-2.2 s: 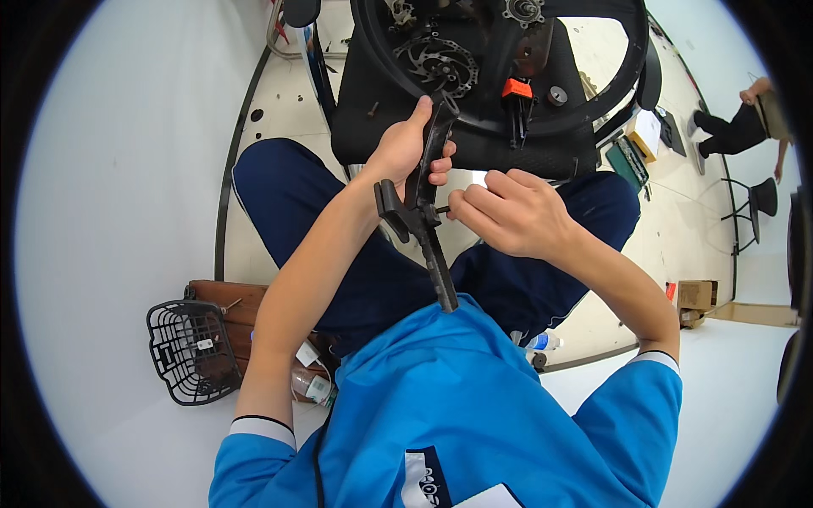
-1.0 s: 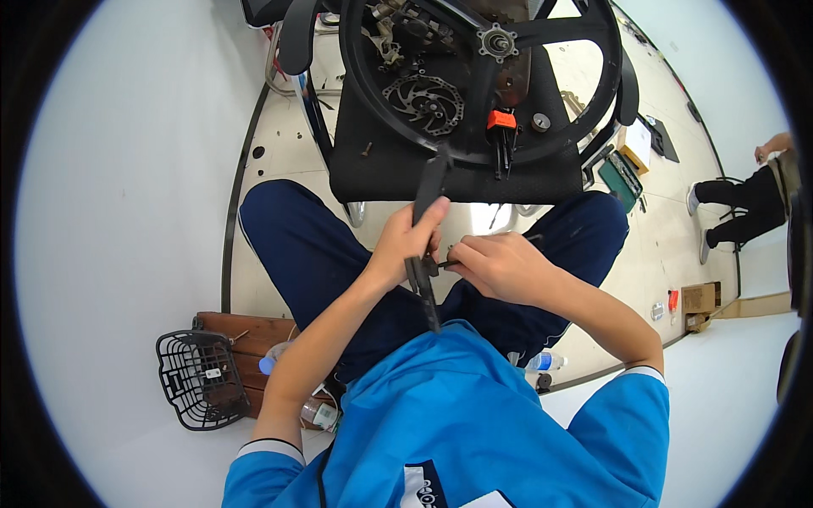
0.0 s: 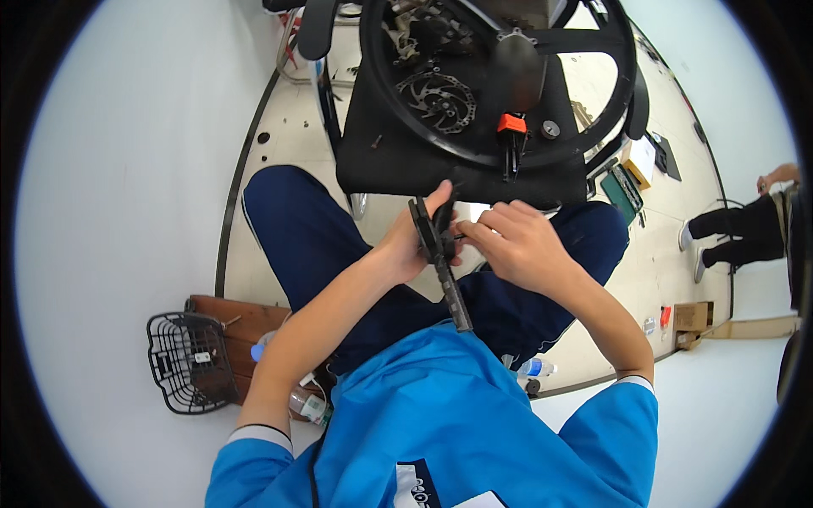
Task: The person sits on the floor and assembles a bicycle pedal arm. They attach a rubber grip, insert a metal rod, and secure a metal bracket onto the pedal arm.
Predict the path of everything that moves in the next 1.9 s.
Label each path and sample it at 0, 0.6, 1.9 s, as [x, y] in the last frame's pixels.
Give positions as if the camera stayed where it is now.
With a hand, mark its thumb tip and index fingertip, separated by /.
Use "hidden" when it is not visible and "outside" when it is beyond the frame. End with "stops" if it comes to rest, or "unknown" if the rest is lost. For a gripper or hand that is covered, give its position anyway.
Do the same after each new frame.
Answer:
black pedal arm with bracket: [438, 235] [510, 249] [490, 239]
left hand: [444, 178]/[455, 221] [496, 280]/[497, 225] [488, 272]/[480, 223]
right hand: [475, 245]/[468, 228] [475, 272]/[464, 261] [479, 255]/[475, 241]

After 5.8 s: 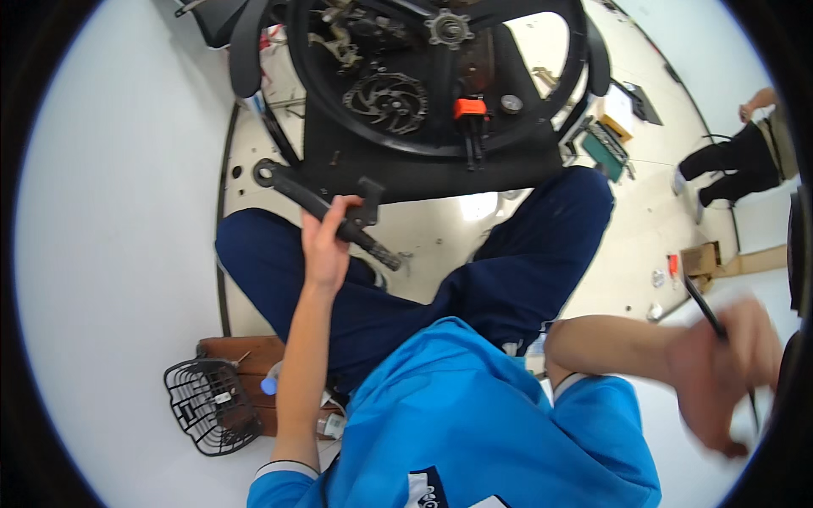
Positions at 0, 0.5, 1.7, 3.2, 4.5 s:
black hex key: [718, 330] [483, 194] [453, 142] [483, 403] hidden
left hand: [332, 199]/[338, 192] [330, 203]/[337, 197] [329, 201]/[334, 192] [308, 201]/[337, 198] [339, 232]/[332, 194]

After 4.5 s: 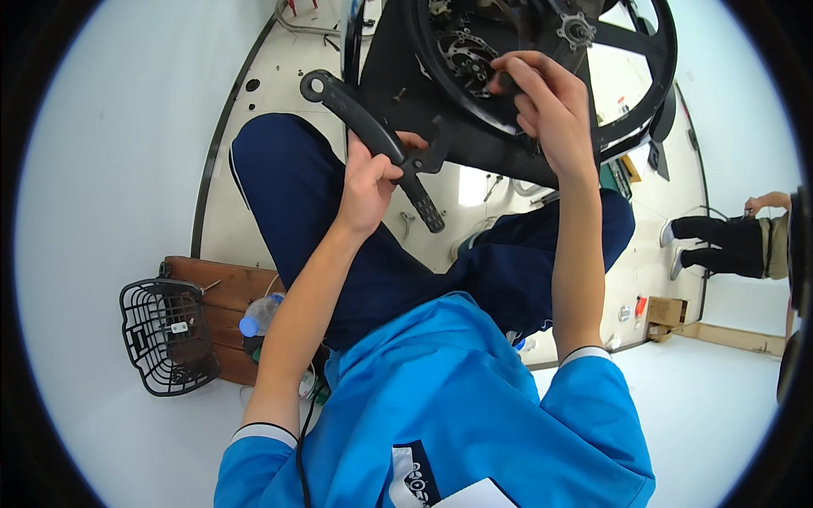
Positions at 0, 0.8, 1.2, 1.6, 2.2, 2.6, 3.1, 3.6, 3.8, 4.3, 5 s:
black pedal arm with bracket: [381, 140] [385, 148] [395, 147] [409, 148] [406, 142] [410, 141] [418, 145] [424, 148] [418, 142] [419, 149] [410, 142]
black hex key: hidden [511, 217] [500, 219] [522, 188] [501, 187] [495, 182] [492, 182] [489, 182] [487, 180] [471, 189] [487, 172]
small black rubber knob: [507, 84] [526, 162] [504, 157] [467, 162] [464, 159] [462, 162] [487, 160] [470, 163] [467, 160] [454, 177] [452, 163]
left hand: [394, 168]/[394, 126] [436, 180]/[399, 118] [444, 181]/[398, 117] [455, 192]/[402, 119] [453, 181]/[400, 117] [453, 182]/[403, 118] [455, 177]/[408, 118] [451, 167]/[418, 125] [454, 172]/[413, 121] [433, 142]/[417, 135] [435, 152]/[397, 120]
right hand: [517, 66]/[495, 58] [542, 157]/[513, 147] [520, 158]/[491, 146] [475, 174]/[476, 158] [473, 168]/[477, 160] [468, 164]/[476, 168] [494, 171]/[497, 156] [482, 172]/[485, 164] [471, 171]/[487, 168] [478, 180]/[467, 164] [461, 166]/[471, 169]

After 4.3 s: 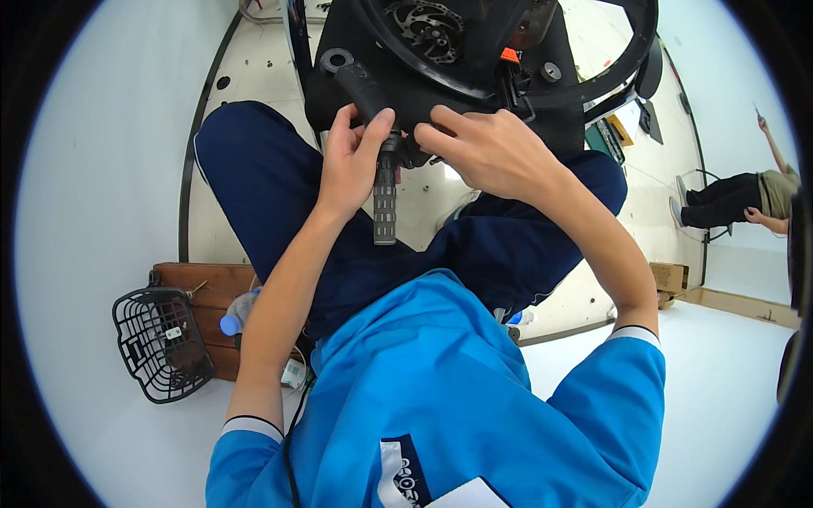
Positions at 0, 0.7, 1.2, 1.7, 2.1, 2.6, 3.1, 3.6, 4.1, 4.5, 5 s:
black pedal arm with bracket: [380, 124] [366, 117] [376, 123] [368, 117] [373, 122] [365, 117] [367, 118] [385, 133] [372, 112] stops
black hex key: [438, 160] [454, 140] [441, 162] [454, 134] [434, 160] [439, 161] [445, 163] [446, 188] [437, 148] [444, 157] [449, 141]
small black rubber knob: [418, 150] [414, 134] [414, 144] [420, 132] [413, 146] [411, 136] [415, 135] [410, 165] [411, 137] stops
left hand: [391, 115]/[378, 110] [393, 125]/[352, 97] [377, 108]/[377, 107] [411, 140]/[360, 105] [382, 112]/[373, 109] [392, 126]/[354, 104] [371, 112]/[361, 100] [387, 114]/[387, 116] [383, 119]/[370, 107] [368, 106]/[374, 106] [397, 126]/[371, 112]
right hand: [446, 150]/[430, 134] [423, 137]/[436, 139] [438, 142]/[430, 135] [426, 132]/[437, 151] [443, 147]/[427, 130] [419, 135]/[428, 139] [423, 151]/[436, 140] [432, 170]/[416, 143] [409, 150]/[420, 139] [429, 160]/[420, 119] [415, 132]/[425, 157]

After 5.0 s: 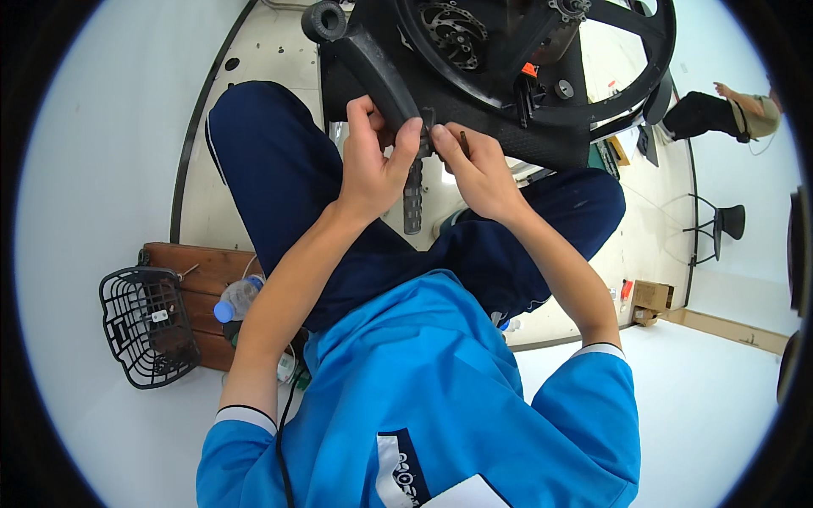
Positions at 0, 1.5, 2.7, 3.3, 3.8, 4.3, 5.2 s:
black pedal arm with bracket: [398, 108] [402, 126] [404, 125] [404, 121] [405, 126] [404, 121] [395, 115]
black hex key: [465, 145] [466, 157] [460, 169] [473, 141] [454, 148] [470, 142] [463, 147]
left hand: [419, 125]/[392, 108] [395, 99]/[401, 116] [399, 103]/[403, 117] [393, 96]/[404, 110] [399, 100]/[402, 120] [396, 96]/[403, 113] [384, 100]/[390, 104]
right hand: [434, 132]/[439, 158] [447, 161]/[432, 126] [446, 162]/[438, 134] [444, 140]/[441, 120] [431, 157]/[440, 139] [449, 150]/[440, 127] [420, 145]/[437, 123]

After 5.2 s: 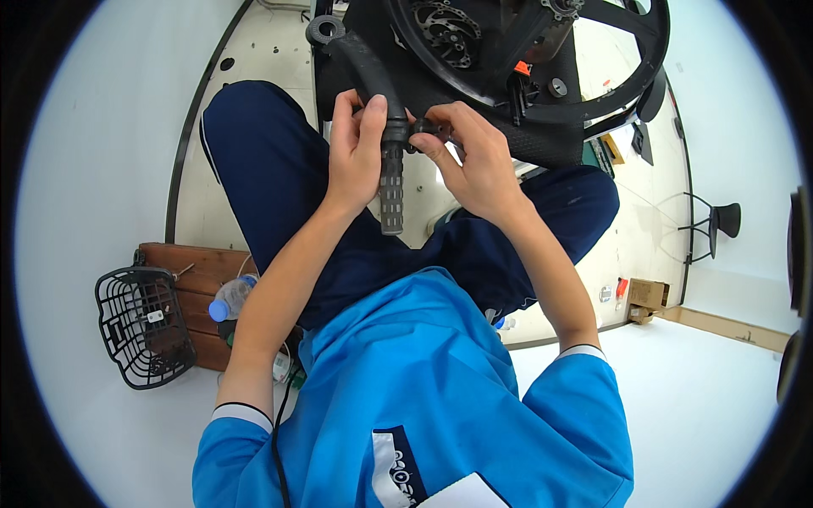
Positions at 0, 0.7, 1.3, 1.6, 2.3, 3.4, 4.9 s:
black pedal arm with bracket: [389, 113] [379, 120] [393, 124] [402, 133] [416, 156] [410, 190] [405, 138]
black hex key: [456, 145] [498, 139] [502, 150] [504, 157] [476, 178] [474, 187] [448, 179]
left hand: [377, 98]/[384, 102] [364, 106]/[391, 97] [391, 107]/[425, 113] [397, 115]/[439, 126] [406, 129]/[447, 158] [407, 137]/[449, 183] [427, 177]/[430, 152]
right hand: [413, 142]/[430, 121] [468, 132]/[471, 116] [489, 152]/[463, 145] [554, 97]/[514, 117] [535, 43]/[513, 102] [437, 56]/[457, 134] [468, 179]/[466, 174]

